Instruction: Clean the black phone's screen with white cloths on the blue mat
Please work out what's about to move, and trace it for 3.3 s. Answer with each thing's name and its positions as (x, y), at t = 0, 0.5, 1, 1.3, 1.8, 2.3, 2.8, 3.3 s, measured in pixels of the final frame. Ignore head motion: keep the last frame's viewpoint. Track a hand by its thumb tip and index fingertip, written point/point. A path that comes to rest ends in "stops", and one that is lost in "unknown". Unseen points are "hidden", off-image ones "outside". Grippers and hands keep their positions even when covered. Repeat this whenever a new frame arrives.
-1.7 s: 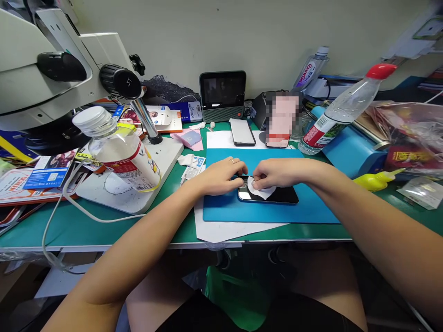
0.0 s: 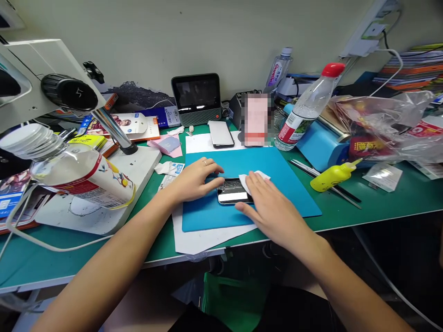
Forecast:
white cleaning cloth: (253, 180) (266, 185) (267, 188) (265, 188) (228, 179) (260, 201) (274, 206) (281, 190)
left hand: (224, 179)/(225, 175) (230, 186)/(228, 177) (230, 184)/(229, 178) (231, 187)/(229, 177) (221, 170)/(227, 175) (226, 177)/(227, 177) (230, 186)/(228, 176) (229, 184)/(227, 176)
right hand: (232, 205)/(242, 177) (248, 201)/(254, 179) (257, 203)/(256, 180) (254, 210)/(256, 182) (195, 218)/(215, 178) (245, 235)/(249, 196) (269, 224)/(268, 198) (279, 186)/(275, 188)

